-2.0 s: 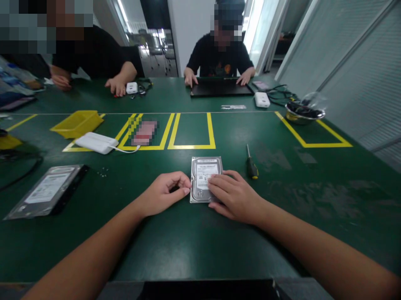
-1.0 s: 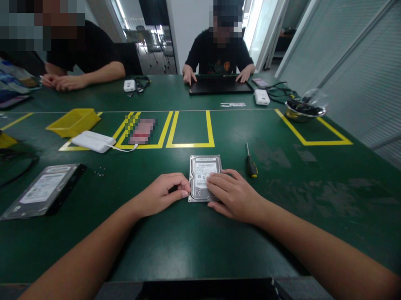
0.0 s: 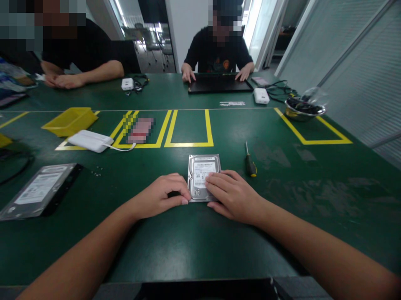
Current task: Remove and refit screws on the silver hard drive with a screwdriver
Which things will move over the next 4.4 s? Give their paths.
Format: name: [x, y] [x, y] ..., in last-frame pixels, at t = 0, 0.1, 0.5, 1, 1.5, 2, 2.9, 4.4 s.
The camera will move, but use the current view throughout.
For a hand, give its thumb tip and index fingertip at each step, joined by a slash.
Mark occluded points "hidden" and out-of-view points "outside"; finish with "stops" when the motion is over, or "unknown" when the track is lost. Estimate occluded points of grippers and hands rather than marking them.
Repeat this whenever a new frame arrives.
right hand: [210, 205]/[205, 187] [210, 204]/[205, 188] [210, 205]/[205, 187] [211, 204]/[204, 188] [211, 203]/[205, 187] [211, 204]/[205, 188] [211, 204]/[204, 188] [246, 168]/[249, 163]

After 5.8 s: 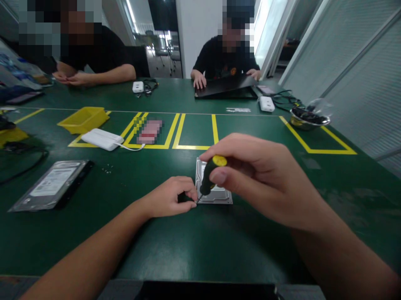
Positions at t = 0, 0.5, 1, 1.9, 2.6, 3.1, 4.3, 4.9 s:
black and yellow screwdriver: [210, 178] [197, 182] [194, 182] [192, 185] [193, 190] [192, 186] [194, 187] [195, 187]
right hand: [209, 177]/[201, 166] [193, 185]/[191, 173] [192, 183]/[188, 173] [196, 193]/[188, 190] [196, 183]/[190, 186] [206, 181]/[182, 186] [207, 183]/[190, 187] [202, 182]/[193, 185]

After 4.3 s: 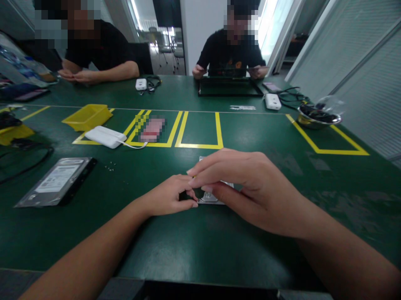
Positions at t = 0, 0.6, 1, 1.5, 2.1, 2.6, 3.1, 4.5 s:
black and yellow screwdriver: [199, 192] [201, 192] [200, 191] [197, 185] [197, 185] [197, 185] [199, 182] [200, 181]
right hand: [212, 185]/[193, 189] [207, 184]/[197, 187] [204, 183]/[195, 186] [202, 188]/[193, 186] [207, 182]/[191, 181] [213, 182]/[188, 181] [211, 182]/[190, 177] [189, 192]/[196, 180]

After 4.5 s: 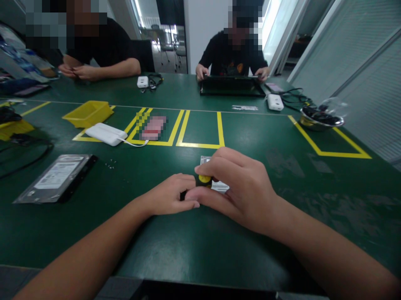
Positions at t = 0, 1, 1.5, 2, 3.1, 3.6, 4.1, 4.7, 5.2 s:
right hand: [193, 192]/[199, 180] [215, 181]/[192, 178] [196, 179]/[209, 172] [204, 174]/[194, 167] [209, 177]/[195, 171] [209, 180]/[199, 177] [204, 188]/[199, 183] [217, 181]/[193, 182] [217, 182]/[195, 181]

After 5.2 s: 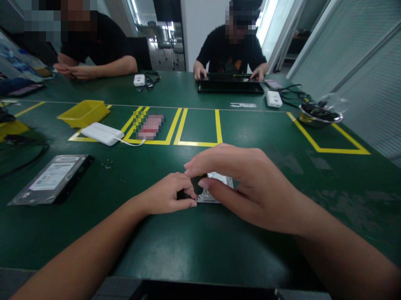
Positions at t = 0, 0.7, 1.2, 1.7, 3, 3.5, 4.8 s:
right hand: [211, 180]/[189, 180] [213, 179]/[186, 191] [211, 183]/[187, 189] [204, 185]/[188, 191] [200, 186]/[187, 186] [210, 182]/[188, 184] [191, 192]/[188, 179]

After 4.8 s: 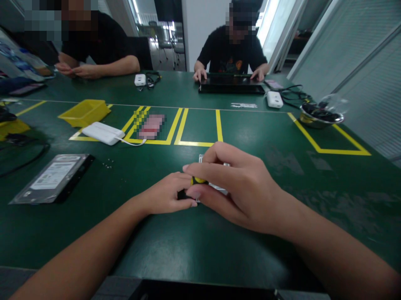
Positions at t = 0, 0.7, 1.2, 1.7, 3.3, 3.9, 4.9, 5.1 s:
black and yellow screwdriver: [198, 182] [197, 186] [198, 184] [200, 180] [288, 156] [256, 161] [266, 166] [266, 166]
right hand: [192, 193]/[189, 179] [206, 180]/[190, 180] [208, 180]/[190, 175] [201, 184]/[191, 174] [285, 178]/[278, 153] [262, 178]/[248, 171] [261, 181]/[256, 171] [262, 179]/[257, 172]

